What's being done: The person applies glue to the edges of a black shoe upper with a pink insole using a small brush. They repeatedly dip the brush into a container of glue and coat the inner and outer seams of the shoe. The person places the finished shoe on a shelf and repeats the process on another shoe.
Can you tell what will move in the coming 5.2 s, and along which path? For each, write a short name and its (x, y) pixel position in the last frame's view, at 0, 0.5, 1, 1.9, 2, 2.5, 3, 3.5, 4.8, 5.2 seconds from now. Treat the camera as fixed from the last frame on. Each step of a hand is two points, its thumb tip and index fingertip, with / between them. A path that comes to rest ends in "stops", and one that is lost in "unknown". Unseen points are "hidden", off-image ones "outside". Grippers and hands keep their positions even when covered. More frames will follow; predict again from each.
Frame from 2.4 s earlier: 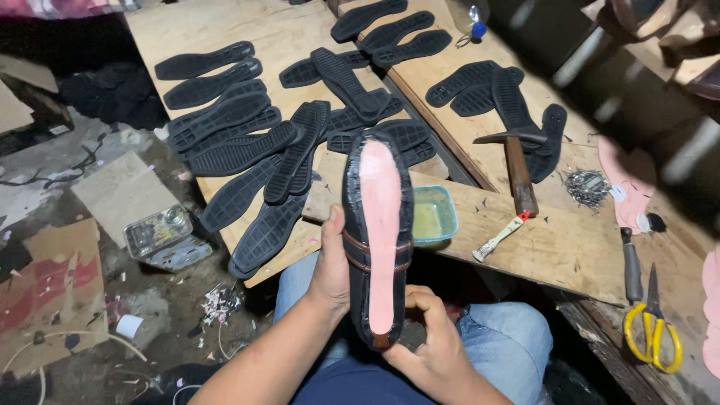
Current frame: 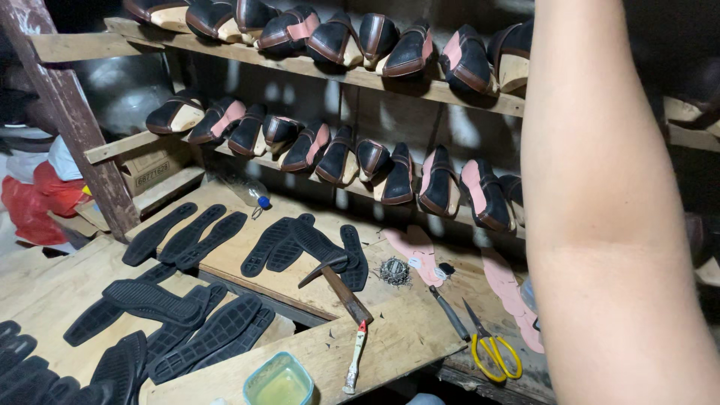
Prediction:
small brush with cream handle and red tip: (357, 357) (357, 357) (357, 357) (357, 357) (368, 358) (370, 334) (302, 365) (353, 386) outside outside

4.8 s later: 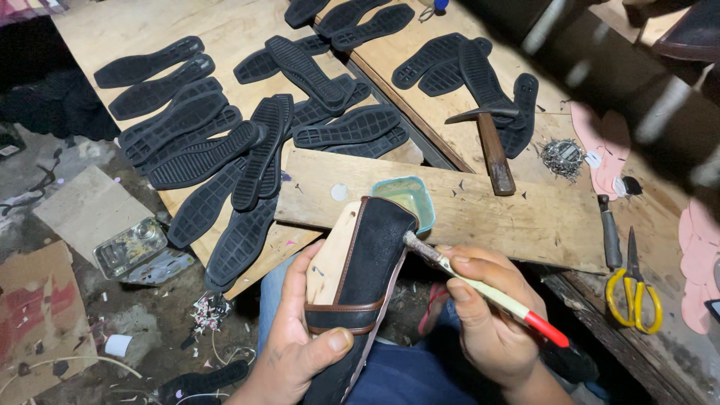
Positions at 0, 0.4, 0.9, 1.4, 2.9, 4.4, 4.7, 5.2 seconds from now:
black shoe with pink insole and brown strap: (354, 295) (349, 296) (351, 302) (348, 302) (344, 297) (332, 308) (318, 311) (330, 306)
small brush with cream handle and red tip: (484, 289) (453, 319) (457, 311) (448, 312) (433, 326) (432, 250) (407, 196) (441, 238)
left hand: (345, 329)/(328, 245) (345, 325)/(326, 244) (348, 328)/(328, 246) (348, 327)/(322, 246) (348, 321)/(310, 243) (307, 295)/(324, 262) (274, 296)/(326, 278) (295, 286)/(335, 267)
right hand: (456, 284)/(458, 262) (432, 323)/(432, 301) (441, 317)/(436, 296) (437, 323)/(431, 302) (419, 336)/(420, 316) (427, 261)/(425, 244) (405, 208)/(410, 196) (443, 244)/(438, 233)

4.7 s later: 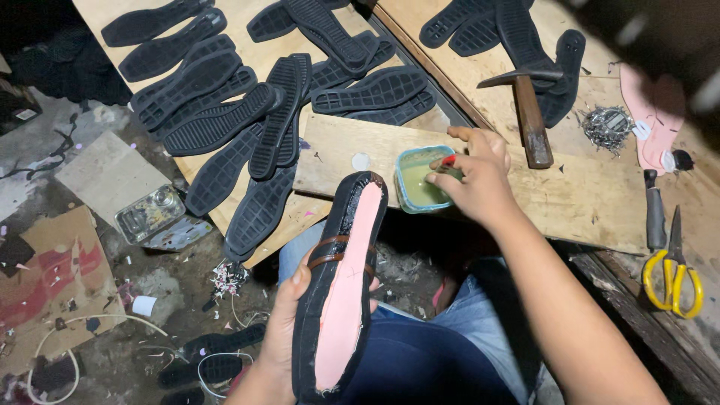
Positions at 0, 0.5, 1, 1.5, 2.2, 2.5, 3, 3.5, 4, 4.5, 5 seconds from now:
black shoe with pink insole and brown strap: (340, 283) (352, 279) (376, 278) (379, 273) (374, 270) (361, 247) (354, 240) (364, 261) (368, 267) (376, 276) (372, 267)
small brush with cream handle and red tip: (442, 165) (486, 211) (485, 269) (500, 275) (489, 276) (482, 285) (485, 285) (474, 299) (459, 317) (477, 303) (478, 295)
left hand: (296, 267)/(348, 250) (317, 258)/(357, 239) (353, 275)/(364, 224) (363, 287)/(356, 216) (364, 279)/(344, 214) (375, 284)/(320, 208) (381, 293)/(306, 212) (364, 279)/(336, 215) (359, 278)/(342, 218) (359, 278)/(358, 226) (365, 281)/(352, 219)
right hand: (430, 179)/(437, 166) (473, 218)/(467, 207) (458, 274)/(462, 250) (467, 281)/(471, 258) (456, 279)/(461, 258) (446, 289)/(454, 266) (449, 285)/(458, 262) (437, 293)/(449, 274) (426, 309)/(439, 288) (439, 301)/(451, 278) (442, 299)/(446, 278)

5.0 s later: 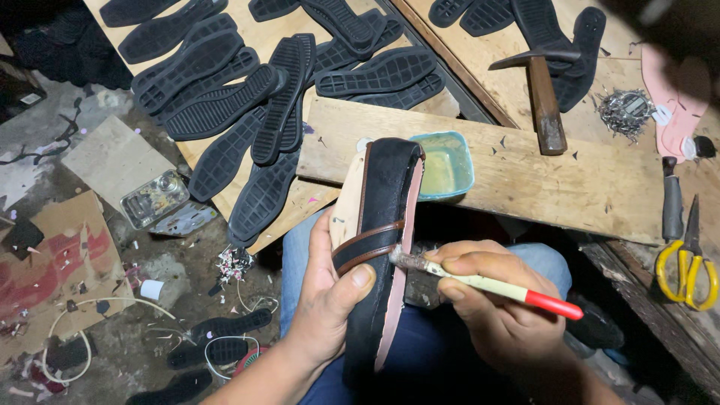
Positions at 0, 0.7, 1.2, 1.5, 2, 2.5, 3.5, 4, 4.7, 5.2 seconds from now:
black shoe with pink insole and brown strap: (377, 254) (374, 247) (371, 243) (373, 245) (378, 250) (373, 249) (371, 272) (401, 282) (327, 276) (335, 274)
small brush with cream handle and red tip: (486, 285) (490, 296) (479, 325) (478, 336) (491, 296) (487, 314) (599, 214) (555, 183) (441, 160) (453, 136)
left hand: (369, 269)/(356, 204) (374, 267)/(345, 197) (369, 252)/(341, 196) (362, 248)/(334, 196) (370, 259)/(344, 196) (370, 251)/(338, 193) (315, 232)/(398, 226) (408, 354)/(378, 233) (335, 309)/(336, 271) (351, 310)/(355, 276)
right hand: (448, 288)/(453, 267) (448, 289)/(461, 272) (439, 316)/(450, 298) (428, 333)/(437, 307) (443, 287)/(449, 268) (436, 306)/(442, 283) (561, 208)/(571, 178) (561, 183)/(542, 150) (435, 169)/(439, 157) (448, 146)/(450, 136)

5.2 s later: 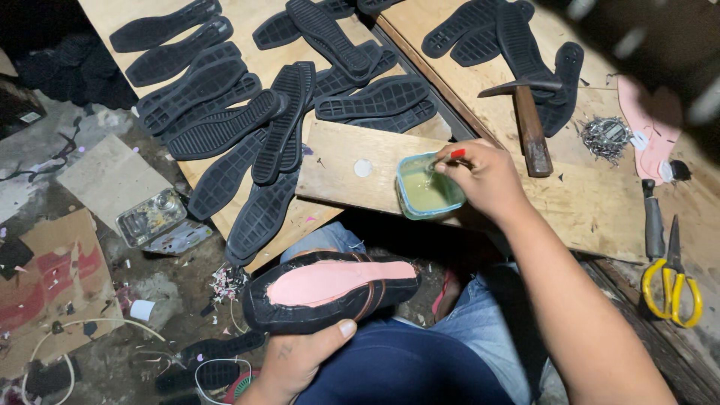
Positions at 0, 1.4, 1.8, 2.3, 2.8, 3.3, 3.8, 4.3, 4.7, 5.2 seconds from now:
black shoe with pink insole and brown strap: (332, 292) (370, 255) (371, 261) (370, 258) (365, 260) (361, 259) stops
small brush with cream handle and red tip: (446, 160) (499, 277) (493, 296) (487, 304) (498, 331) (477, 337) (478, 325) (473, 342) (468, 352) (467, 355)
small teal glue container: (430, 186) (433, 171) stops
left hand: (348, 329)/(352, 295) (388, 272)/(357, 242) (392, 286)/(368, 258) (393, 290)/(371, 254) (384, 286)/(365, 246) (380, 281)/(361, 239) (377, 284)/(359, 233) (374, 281)/(352, 227) (376, 280)/(351, 225) (384, 287)/(352, 226)
right hand: (441, 168)/(442, 159) (483, 285)/(488, 258) (462, 306)/(468, 286) (453, 309)/(456, 289) (454, 329)/(470, 310) (442, 341)/(455, 313) (442, 331)/(452, 306) (433, 345)/(439, 326) (425, 346)/(442, 327) (423, 341)/(440, 330)

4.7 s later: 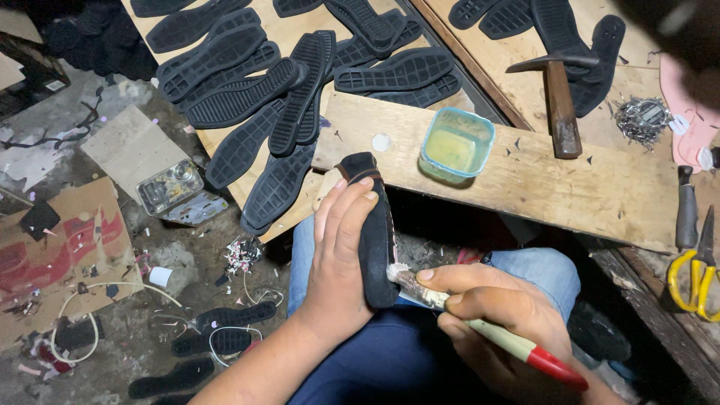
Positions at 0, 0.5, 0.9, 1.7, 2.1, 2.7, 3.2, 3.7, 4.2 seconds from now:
black shoe with pink insole and brown strap: (375, 231) (376, 234) (377, 239) (378, 246) (382, 255) (383, 256) (383, 254) (383, 254) (365, 253)
small brush with cream handle and red tip: (487, 327) (486, 330) (485, 322) (478, 333) (481, 326) (474, 327) (466, 329) (461, 332) (488, 137)
left hand: (392, 255)/(371, 194) (400, 261)/(371, 196) (395, 265)/(371, 197) (392, 275)/(370, 199) (395, 286)/(380, 208) (405, 286)/(382, 211) (413, 285)/(390, 220) (413, 285)/(396, 223) (380, 304)/(373, 213)
right hand: (442, 321)/(462, 301) (440, 315)/(460, 303) (442, 315)/(461, 296) (434, 311)/(452, 303) (436, 305)/(457, 297) (431, 307)/(449, 294) (426, 305)/(443, 303) (432, 306)/(440, 303) (473, 152)/(476, 139)

